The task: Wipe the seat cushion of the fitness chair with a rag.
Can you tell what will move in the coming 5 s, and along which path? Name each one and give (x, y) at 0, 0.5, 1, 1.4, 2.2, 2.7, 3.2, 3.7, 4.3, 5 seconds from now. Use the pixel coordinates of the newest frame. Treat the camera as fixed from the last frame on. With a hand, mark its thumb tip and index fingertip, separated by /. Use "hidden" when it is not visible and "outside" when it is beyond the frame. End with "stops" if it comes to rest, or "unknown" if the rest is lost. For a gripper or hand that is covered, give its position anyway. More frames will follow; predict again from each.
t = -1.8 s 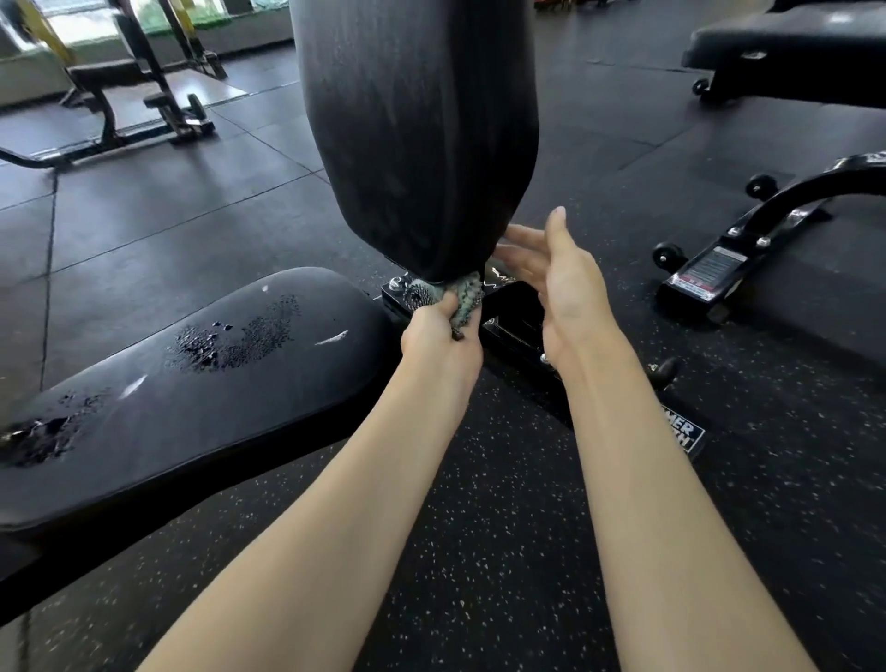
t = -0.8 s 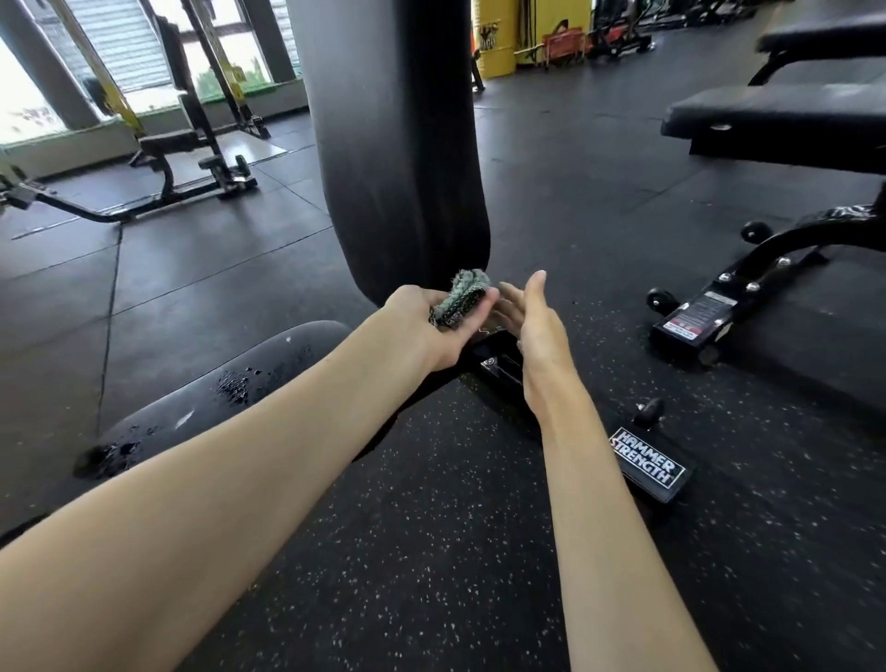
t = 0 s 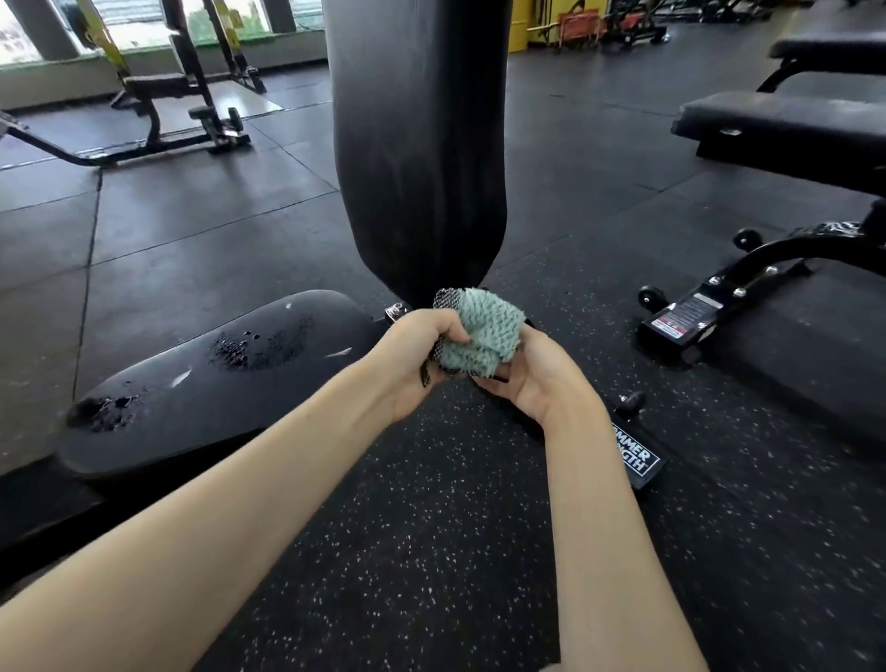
green rag: (478, 333) (534, 361) (589, 427) (711, 417) hidden (335, 306) (267, 299) (245, 237) hidden hidden
left hand: (458, 346)/(482, 328) (528, 380)/(544, 361) (555, 384)/(566, 445) (645, 369)/(686, 364) (326, 302)/(470, 283) unknown
right hand: (500, 324)/(475, 329) (544, 362)/(544, 361) (584, 431)/(606, 422) (812, 543)/(782, 433) unknown

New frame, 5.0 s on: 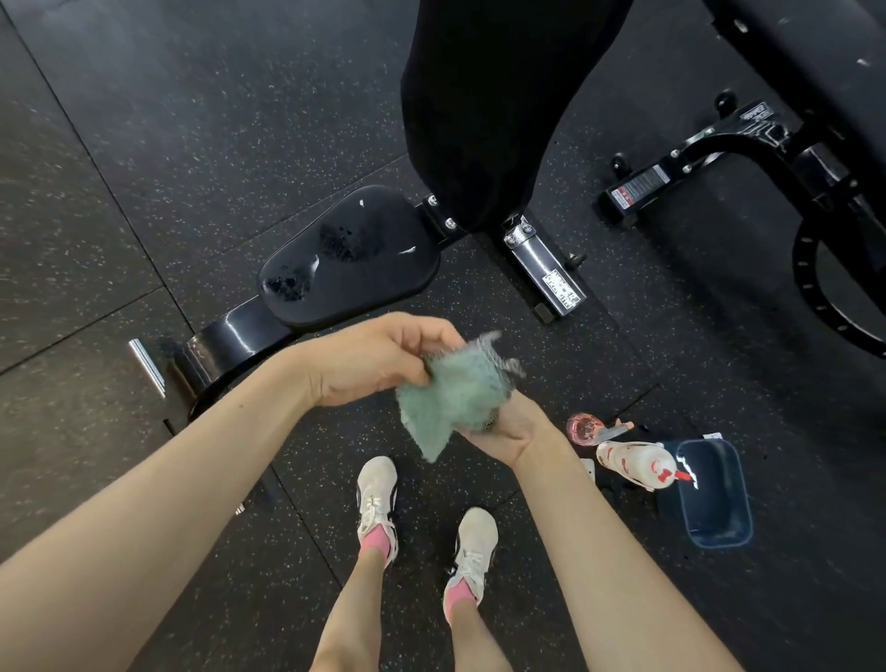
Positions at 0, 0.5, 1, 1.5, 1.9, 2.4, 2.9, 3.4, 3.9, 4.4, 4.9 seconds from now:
green rag: (454, 391) (433, 392) (414, 371) (409, 373) (413, 372) (412, 384) (409, 385) (385, 336) (356, 327) (336, 282) (356, 250)
left hand: (427, 392)/(464, 380) (434, 363)/(430, 366) (397, 336)/(403, 338) (386, 353)/(394, 347) (382, 356)/(387, 348) (388, 371)/(395, 333) (390, 363)/(391, 343) (406, 341)/(388, 332) (347, 292)/(362, 301) (333, 265)/(344, 272) (360, 238)/(359, 246)
right hand: (450, 368)/(424, 359) (452, 368)/(419, 365) (442, 373)/(465, 345) (438, 385)/(445, 365) (453, 397)/(467, 386) (437, 382)/(431, 377) (428, 370)/(421, 370) (437, 311)/(379, 326) (359, 343)/(365, 319) (343, 283)/(347, 290) (368, 250)/(384, 237)

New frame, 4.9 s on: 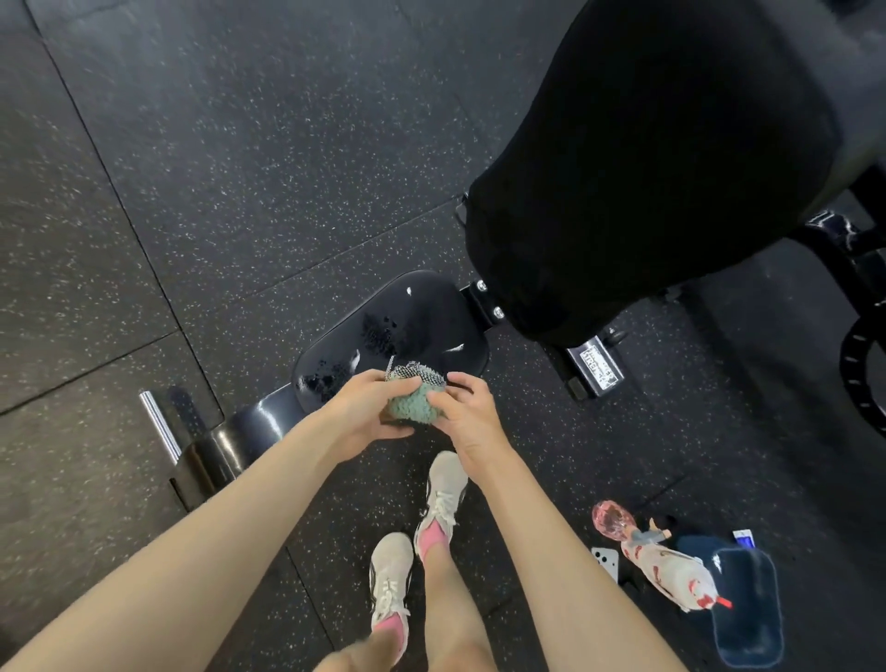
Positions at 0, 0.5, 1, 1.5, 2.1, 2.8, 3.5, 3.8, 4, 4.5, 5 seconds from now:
green rag: (414, 394) (417, 361) (403, 272) (445, 271) (425, 260) (490, 362) (445, 322) (445, 313) (462, 351) (456, 389) (451, 391)
left hand: (422, 387)/(416, 387) (409, 366)/(414, 353) (399, 280)/(392, 266) (424, 283)/(435, 272) (412, 267)/(419, 252) (467, 356)/(484, 349) (434, 333)/(444, 316) (421, 317)/(439, 300) (437, 350)/(456, 338) (437, 384)/(457, 375) (425, 382)/(447, 383)
right hand: (428, 396)/(444, 376) (442, 368)/(471, 342) (446, 371)/(486, 375) (449, 377)/(485, 374) (447, 381)/(481, 377) (467, 402)/(471, 383) (462, 418)/(462, 403) (454, 417)/(455, 396) (455, 419)/(455, 397) (470, 423)/(465, 405) (464, 422)/(458, 405)

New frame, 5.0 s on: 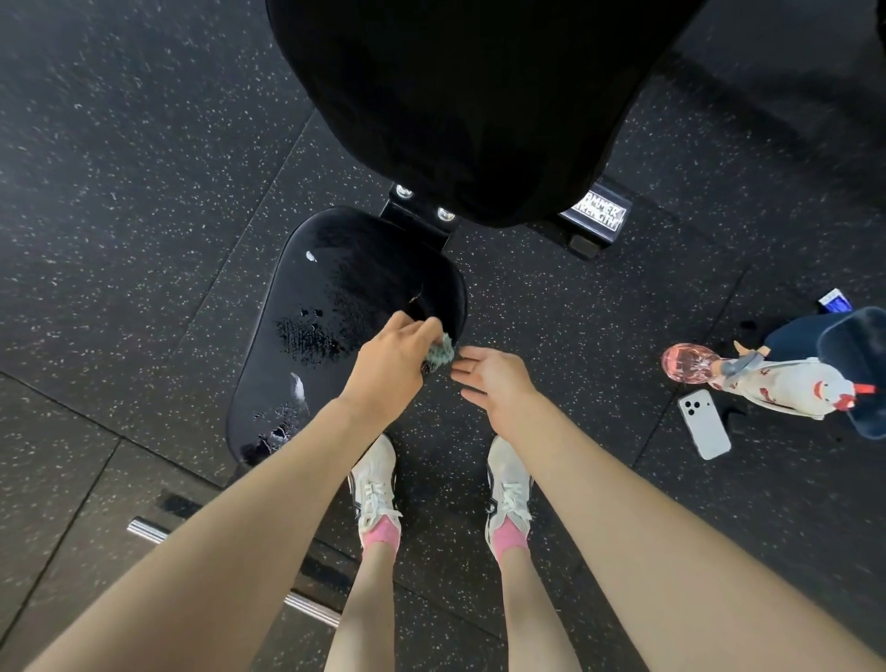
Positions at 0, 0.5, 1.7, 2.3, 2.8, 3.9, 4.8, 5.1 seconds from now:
green rag: (439, 352) (475, 315) (306, 237) (265, 241) (352, 293) (294, 248) (301, 270) (413, 337)
left hand: (399, 360)/(428, 344) (435, 316)/(468, 304) (266, 246)/(304, 230) (246, 266)/(259, 233) (315, 305)/(340, 270) (260, 263)/(287, 234) (288, 290)/(291, 259) (383, 358)/(399, 324)
right hand: (477, 377)/(458, 357) (471, 379)/(465, 370) (374, 325)/(440, 249) (384, 332)/(449, 253) (387, 324)/(453, 251) (403, 344)/(471, 290) (443, 366)/(462, 335) (461, 374)/(464, 337)

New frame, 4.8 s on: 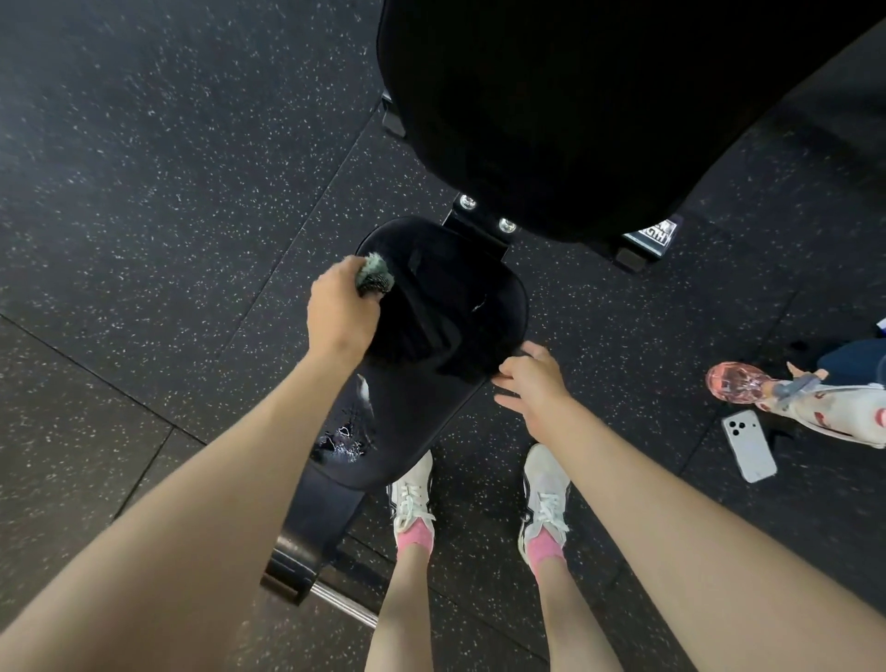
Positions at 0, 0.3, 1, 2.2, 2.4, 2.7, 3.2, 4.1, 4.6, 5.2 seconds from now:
green rag: (374, 276) (478, 344) (343, 291) (414, 317) (469, 365) (483, 417) (466, 417) (435, 428) (440, 387) (412, 452)
left hand: (361, 294)/(364, 264) (449, 363)/(463, 331) (318, 319)/(324, 289) (390, 338)/(401, 307) (434, 387)/(456, 355) (444, 417)/(485, 401) (432, 405)/(467, 406) (394, 436)/(440, 419) (402, 400)/(440, 373) (376, 447)/(423, 435)
right hand: (504, 374)/(520, 344) (520, 383)/(521, 346) (505, 393)/(495, 364) (505, 409)/(501, 371) (509, 401)/(499, 367) (522, 398)/(499, 369) (505, 405)/(499, 383) (487, 414)/(491, 373) (476, 441)/(472, 366) (465, 451)/(470, 379)

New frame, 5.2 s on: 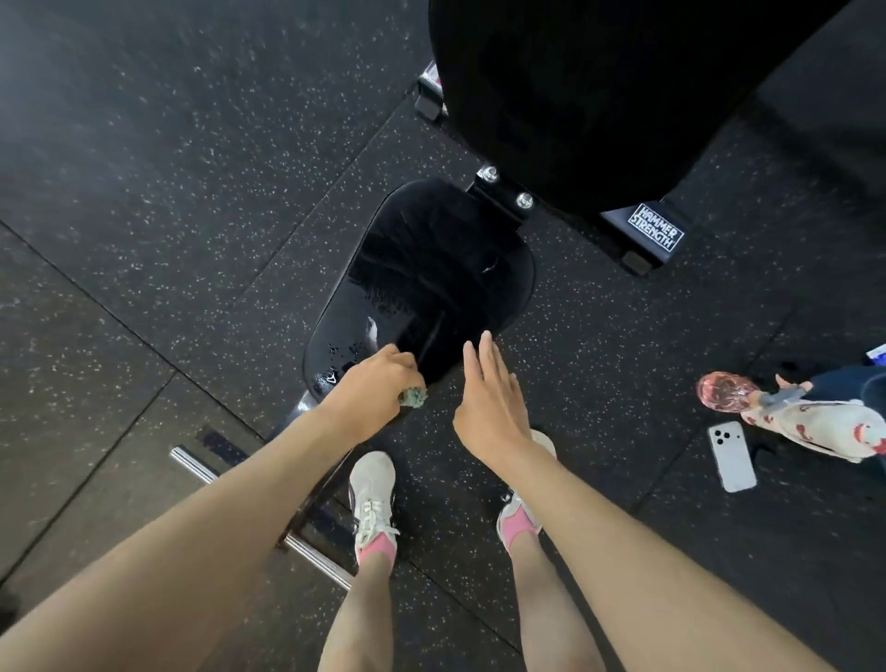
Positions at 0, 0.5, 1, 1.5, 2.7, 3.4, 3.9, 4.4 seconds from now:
green rag: (413, 396) (411, 334) (383, 318) (361, 364) (336, 328) (319, 357) (393, 393) (407, 393)
left hand: (379, 387)/(424, 383) (384, 322)/(421, 319) (340, 308)/(392, 305) (325, 351)/(374, 344) (301, 350)/(323, 319) (291, 385)/(306, 363) (370, 427)/(382, 393) (375, 435)/(398, 397)
right hand: (463, 400)/(475, 333) (433, 389)/(448, 340) (437, 383)/(446, 343) (424, 391)/(440, 351) (433, 400)/(449, 353) (450, 402)/(447, 362) (465, 402)/(451, 364) (478, 396)/(452, 361)

